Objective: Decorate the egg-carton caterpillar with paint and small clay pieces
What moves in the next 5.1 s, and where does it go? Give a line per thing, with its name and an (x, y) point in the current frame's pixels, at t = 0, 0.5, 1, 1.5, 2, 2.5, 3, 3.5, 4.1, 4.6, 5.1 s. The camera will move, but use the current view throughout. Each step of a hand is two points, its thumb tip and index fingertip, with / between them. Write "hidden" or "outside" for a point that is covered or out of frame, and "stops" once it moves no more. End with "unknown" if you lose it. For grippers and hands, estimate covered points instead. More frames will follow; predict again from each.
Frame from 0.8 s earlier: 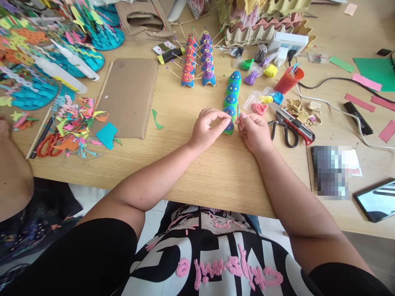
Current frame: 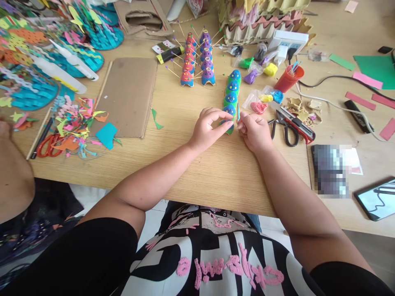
small red clay piece: (238, 121) (235, 122) (231, 119) (233, 118) (236, 121) (233, 119) (254, 108) (249, 93) (240, 94) stops
left hand: (234, 121)/(231, 120) (233, 121)/(231, 123) (231, 118)/(228, 120) (225, 112)/(224, 116) (234, 126)/(233, 121) (233, 120)/(230, 121) (204, 100)/(205, 101) (225, 80)/(223, 83) (239, 96)/(237, 94) (238, 96)/(236, 94) (237, 93)/(234, 97)
right hand: (242, 108)/(241, 128) (245, 109)/(235, 128) (230, 121)/(232, 117) (236, 116)/(236, 121) (239, 113)/(240, 128) (236, 117)/(236, 123) (254, 101)/(254, 111) (252, 85)/(254, 96) (239, 92)/(241, 97) stops

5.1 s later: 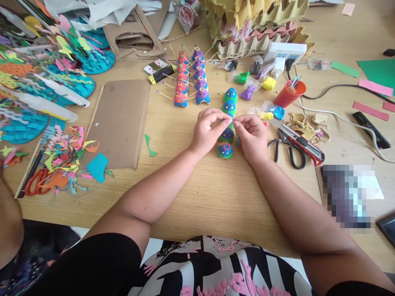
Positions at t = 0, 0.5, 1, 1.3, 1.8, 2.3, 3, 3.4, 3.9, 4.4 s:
left hand: (232, 118)/(229, 120) (226, 113)/(228, 118) (233, 121)/(233, 119) (233, 121)/(232, 120) (231, 118)/(229, 119) (232, 119)/(232, 120) (228, 118)/(230, 117) stops
right hand: (233, 119)/(236, 123) (236, 119)/(238, 125) (238, 118)/(239, 127) (237, 118)/(238, 128) (249, 112)/(234, 124) (236, 119)/(235, 124) (242, 115)/(238, 129) stops

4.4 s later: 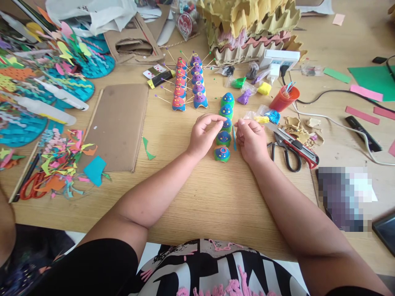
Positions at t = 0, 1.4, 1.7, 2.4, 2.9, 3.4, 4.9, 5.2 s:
right hand: (239, 117)/(238, 127) (245, 112)/(239, 132) (234, 120)/(234, 124) (232, 121)/(233, 125) (231, 123)/(230, 131) (233, 121)/(230, 131) (238, 118)/(233, 137) (238, 119)/(234, 136)

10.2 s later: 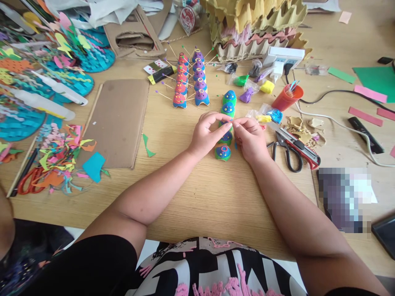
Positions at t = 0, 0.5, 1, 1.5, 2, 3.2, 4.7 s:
left hand: (232, 124)/(230, 121) (231, 122)/(228, 123) (231, 122)/(228, 124) (213, 109)/(220, 111) (227, 119)/(227, 116) (226, 117)/(227, 116) (230, 121)/(228, 123)
right hand: (233, 120)/(234, 125) (232, 121)/(232, 127) (232, 121)/(233, 127) (245, 112)/(239, 128) (236, 117)/(237, 123) stops

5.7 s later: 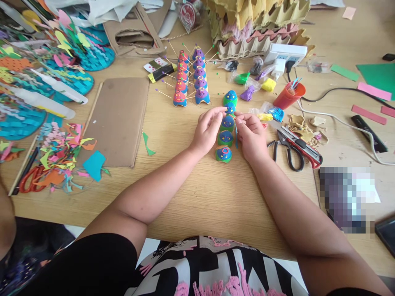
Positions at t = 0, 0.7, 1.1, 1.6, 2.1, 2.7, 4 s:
left hand: (221, 113)/(227, 110) (230, 118)/(227, 120) (230, 118)/(225, 123) (231, 118)/(229, 119) (231, 119)/(228, 123) (231, 118)/(225, 125) (231, 118)/(231, 121)
right hand: (237, 115)/(239, 121) (232, 119)/(236, 124) (237, 117)/(236, 127) (240, 116)/(236, 129) (245, 114)/(235, 127) (227, 126)/(228, 121) (240, 117)/(236, 129)

